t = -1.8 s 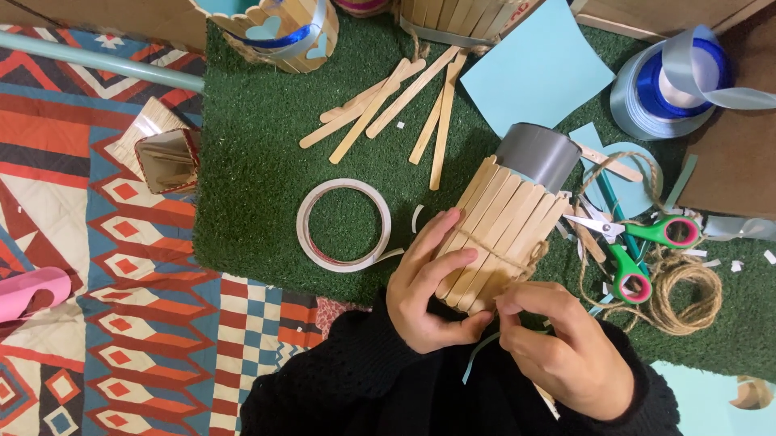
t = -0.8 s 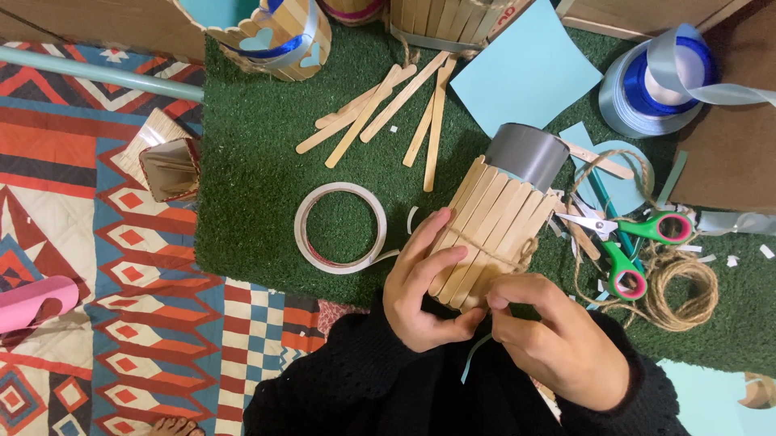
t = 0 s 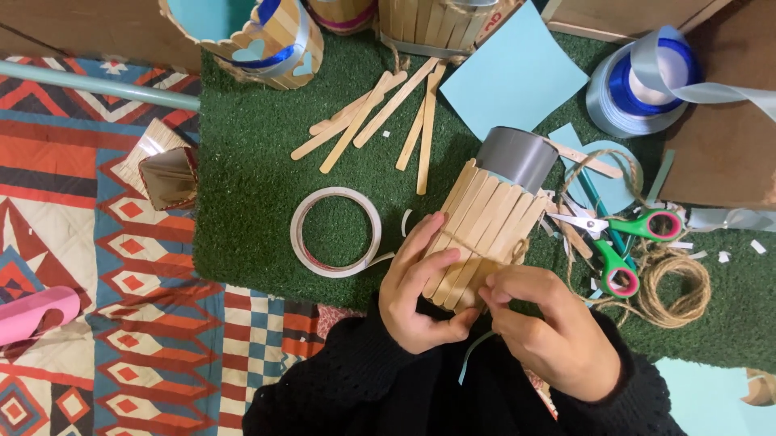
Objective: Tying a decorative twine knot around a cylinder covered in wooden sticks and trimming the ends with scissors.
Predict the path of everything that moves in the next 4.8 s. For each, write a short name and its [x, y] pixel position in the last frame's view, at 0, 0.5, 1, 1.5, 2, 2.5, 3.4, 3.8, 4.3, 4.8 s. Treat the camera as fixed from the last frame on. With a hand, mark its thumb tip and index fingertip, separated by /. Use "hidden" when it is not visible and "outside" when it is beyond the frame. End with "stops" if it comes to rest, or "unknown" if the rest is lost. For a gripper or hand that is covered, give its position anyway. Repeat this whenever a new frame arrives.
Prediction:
right hand: [499, 307]/[494, 303] [487, 289]/[504, 297] [494, 282]/[514, 296] [495, 311]/[499, 326] [493, 313]/[496, 321] [490, 317]/[493, 320] [497, 319]/[491, 322] [491, 312]/[491, 323] stops

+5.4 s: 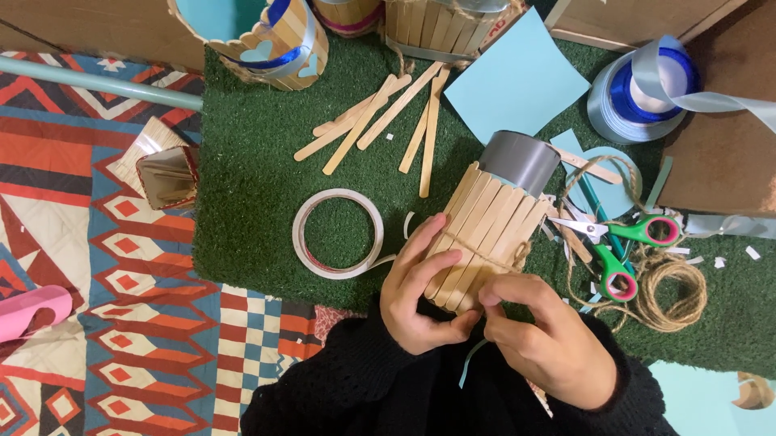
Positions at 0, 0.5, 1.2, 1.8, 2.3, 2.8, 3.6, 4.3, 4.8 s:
right hand: [498, 315]/[492, 324] [494, 310]/[508, 330] [497, 315]/[494, 324] [493, 320]/[494, 325] [495, 305]/[502, 316] [483, 302]/[501, 309] [491, 285]/[516, 295] [479, 293]/[504, 292] [485, 288]/[499, 285]

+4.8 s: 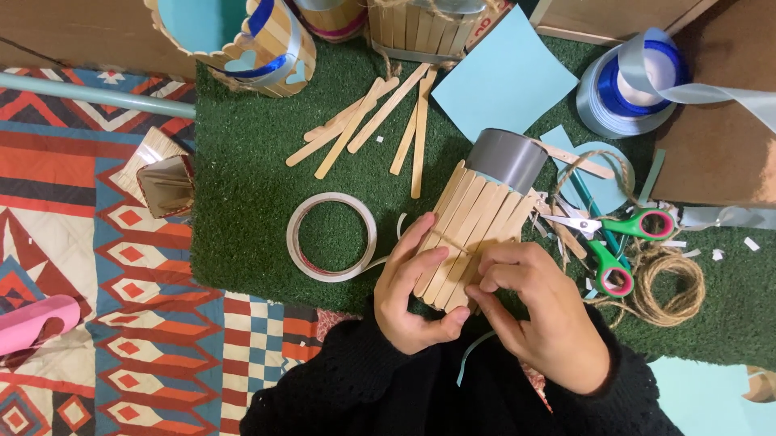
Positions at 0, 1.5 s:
right hand: [475, 287]/[487, 283] [505, 327]/[517, 346]

